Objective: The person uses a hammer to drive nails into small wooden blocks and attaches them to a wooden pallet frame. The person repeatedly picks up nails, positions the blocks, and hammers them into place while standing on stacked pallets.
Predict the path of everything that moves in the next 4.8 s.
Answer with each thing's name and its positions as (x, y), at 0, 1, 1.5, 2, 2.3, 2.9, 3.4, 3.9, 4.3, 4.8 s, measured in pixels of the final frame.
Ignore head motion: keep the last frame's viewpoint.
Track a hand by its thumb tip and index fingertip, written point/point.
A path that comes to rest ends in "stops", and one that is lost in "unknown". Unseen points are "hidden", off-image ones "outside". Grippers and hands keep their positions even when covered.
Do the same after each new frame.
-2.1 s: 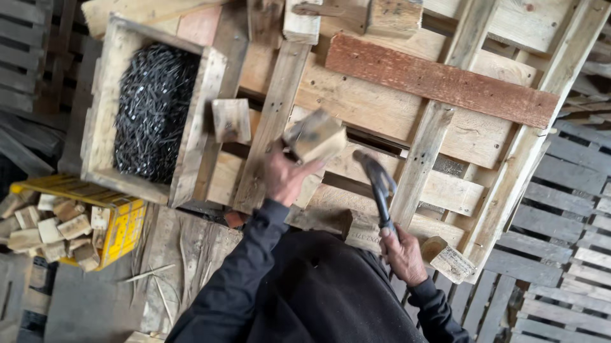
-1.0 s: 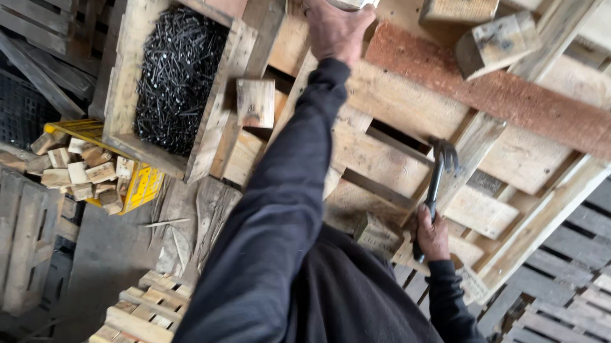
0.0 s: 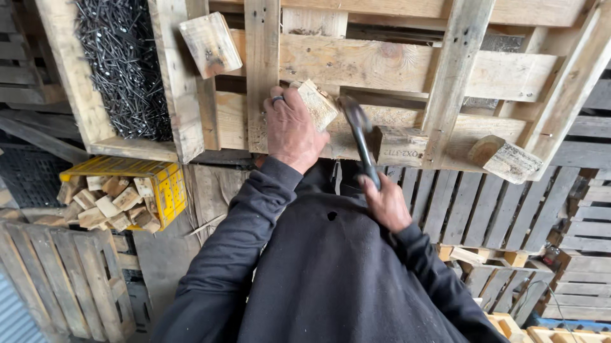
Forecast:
claw hammer: (364, 148) (365, 128) (354, 120) (356, 124) (372, 148) (577, 260) (592, 222) (536, 235) (361, 108) (370, 115)
pale wooden block with nail marks: (313, 105) (311, 101) (307, 99) (308, 101) (295, 106) (312, 102) (294, 98) (303, 91) (306, 89) (312, 84)
left hand: (327, 132)/(299, 94) (321, 131)/(291, 86) (317, 129)/(287, 80) (318, 131)/(290, 83) (312, 136)/(269, 97) (327, 132)/(287, 98) (324, 122)/(273, 93) (323, 119)/(282, 90) (322, 120)/(289, 89) (320, 117)/(290, 89)
right hand: (362, 181)/(366, 185) (364, 162)/(371, 167) (359, 156)/(367, 161) (361, 157)/(371, 167) (372, 192)/(369, 191) (577, 286)/(556, 250) outside/(578, 221) (522, 292)/(485, 184) (383, 159)/(381, 164) (385, 151)/(383, 154)

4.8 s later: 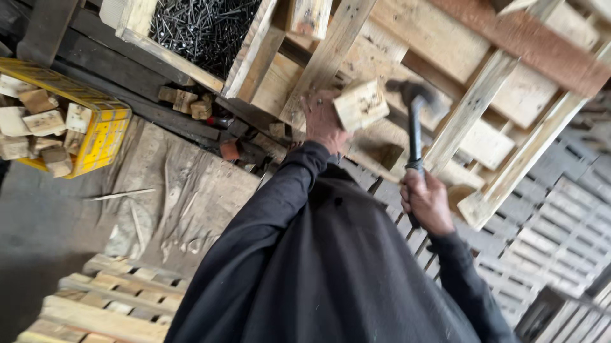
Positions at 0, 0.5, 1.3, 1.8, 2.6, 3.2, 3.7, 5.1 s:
claw hammer: (415, 141) (403, 163) (514, 163) (396, 155) (425, 117) (420, 121) (424, 117) (413, 119)
pale wooden block with nail marks: (360, 105) (357, 106) (359, 105) (357, 105) outside outside stops
pale wooden block with orange side: (309, 17) (309, 17) (309, 17) (309, 17) (309, 17) (309, 17) (306, 3) (316, 24)
left hand: (351, 133)/(342, 101) (355, 131)/(343, 99) (357, 127)/(346, 98) (357, 129)/(343, 99) outside (310, 49)/(273, 23) (314, 15)/(287, 19) outside
right hand: (418, 169)/(410, 173) (408, 188)/(406, 188) (454, 201)/(446, 191) (402, 182)/(405, 178) (432, 138)/(433, 151) (419, 140)/(420, 150) (423, 137)/(423, 149) (418, 142)/(417, 147)

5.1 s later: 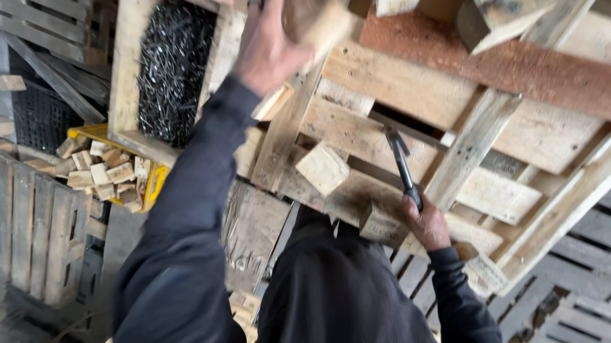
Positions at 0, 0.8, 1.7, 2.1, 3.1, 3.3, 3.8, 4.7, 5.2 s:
claw hammer: (403, 170) (395, 238) (348, 231) (369, 253) (362, 236) outside (389, 242) (339, 205) (355, 213)
brown wooden block: (320, 21) (326, 186) (326, 190) (311, 186) (329, 174) (328, 178) (334, 170) (288, 173) (301, 141)
left hand: (312, 59)/(292, 6) (323, 209)/(318, 164) (323, 211)/(316, 168) (317, 204)/(294, 167) (328, 199)/(307, 162) (328, 202)/(312, 166) (335, 192)/(312, 162) (293, 194)/(278, 167) (297, 168)/(287, 136)
right hand: (406, 199)/(413, 200) (378, 267)/(379, 264) (336, 270)/(341, 267) (351, 291)/(346, 287) (365, 280)/(363, 282) outside/(397, 336) (363, 272)/(361, 272) (342, 232)/(339, 246) (357, 232)/(348, 246)

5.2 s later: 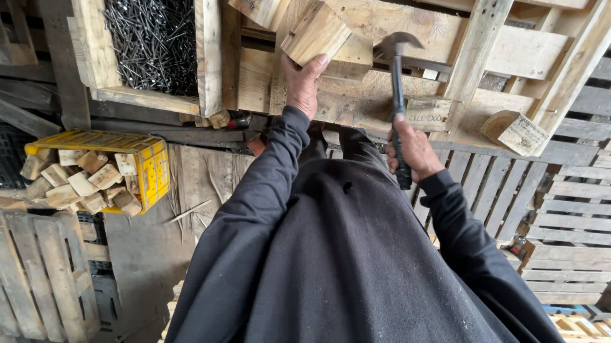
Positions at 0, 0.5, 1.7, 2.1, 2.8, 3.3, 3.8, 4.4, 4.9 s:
claw hammer: (397, 95) (382, 135) (494, 235) (537, 268) (384, 149) (401, 137) (457, 47) outside outside
brown wooden block: (316, 34) (318, 109) (350, 91) (351, 89) (352, 90) (337, 70) outside outside outside
left hand: (323, 61)/(295, 42) (328, 132)/(298, 105) (353, 122)/(332, 82) (354, 120)/(329, 82) (354, 121)/(326, 81) (339, 84)/(307, 56) outside outside outside
right hand: (406, 112)/(396, 136) (387, 163)/(382, 180) (415, 192)/(414, 185) (506, 279)/(492, 228) (394, 181)/(400, 174) (403, 164)/(406, 162) (463, 87)/(467, 94) (445, 26)/(457, 3) (433, 34)/(445, 12)

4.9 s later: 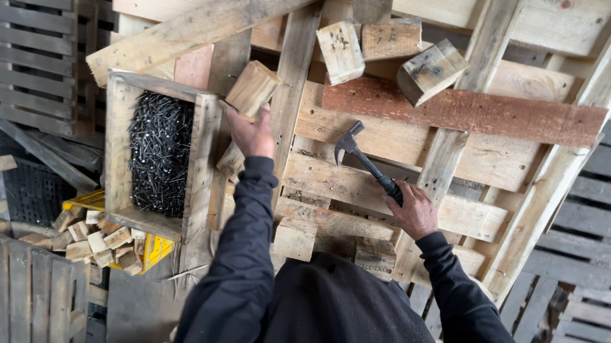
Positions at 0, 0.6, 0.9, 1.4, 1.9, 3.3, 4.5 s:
claw hammer: (368, 166) (369, 170) (371, 173) (365, 169) (380, 207) stops
reddish-brown plank: (460, 111) (460, 111) (460, 111) (460, 111) (460, 111) (610, 107) hidden
left hand: (268, 108)/(222, 104) (406, 7)/outside (359, 25)/outside (319, 248)/(307, 218) (326, 240)/(313, 210) (345, 213)/(342, 194) (276, 247)/(294, 228)
right hand: (385, 200)/(397, 183) (385, 203)/(395, 185) (385, 204)/(395, 186) (377, 198)/(387, 180) (439, 162)/(458, 140) (589, 115)/(582, 89) (366, 279)/(379, 254)

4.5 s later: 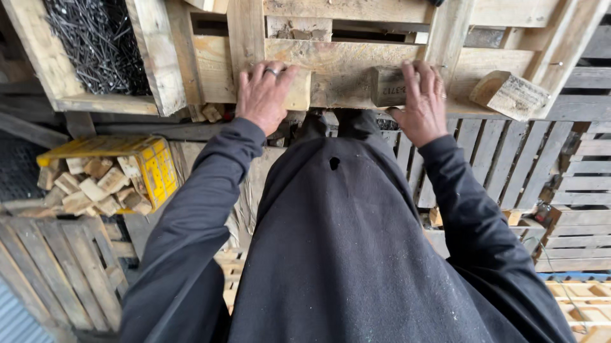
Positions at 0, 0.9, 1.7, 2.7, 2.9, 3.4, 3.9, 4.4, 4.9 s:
plain cream wooden block: (291, 89) (283, 98) (283, 98) (283, 98) (283, 98) hidden hidden hidden hidden
dark wooden block with stamped lettering: (393, 87) (400, 96) (391, 95) (386, 106) stops
weathered wooden block with rounded end: (510, 95) (504, 103) (502, 103) (497, 106) stops
bundle of wooden boards: hidden hidden hidden (569, 34) (569, 34) (576, 14) (579, 16) outside outside
left hand: (279, 102)/(296, 64) (385, 115)/(411, 67) (383, 119)/(399, 77) (458, 181)/(464, 157) (496, 170)/(495, 151) (551, 24)/(526, 13) (573, 26)/(521, 24) outside outside
right hand: (393, 112)/(408, 64) (487, 124)/(530, 84) (504, 113)/(515, 83) (467, 186)/(468, 180) (494, 151)/(491, 144) (531, 112)/(521, 109) (550, 35)/(551, 32) outside/(600, 19) outside

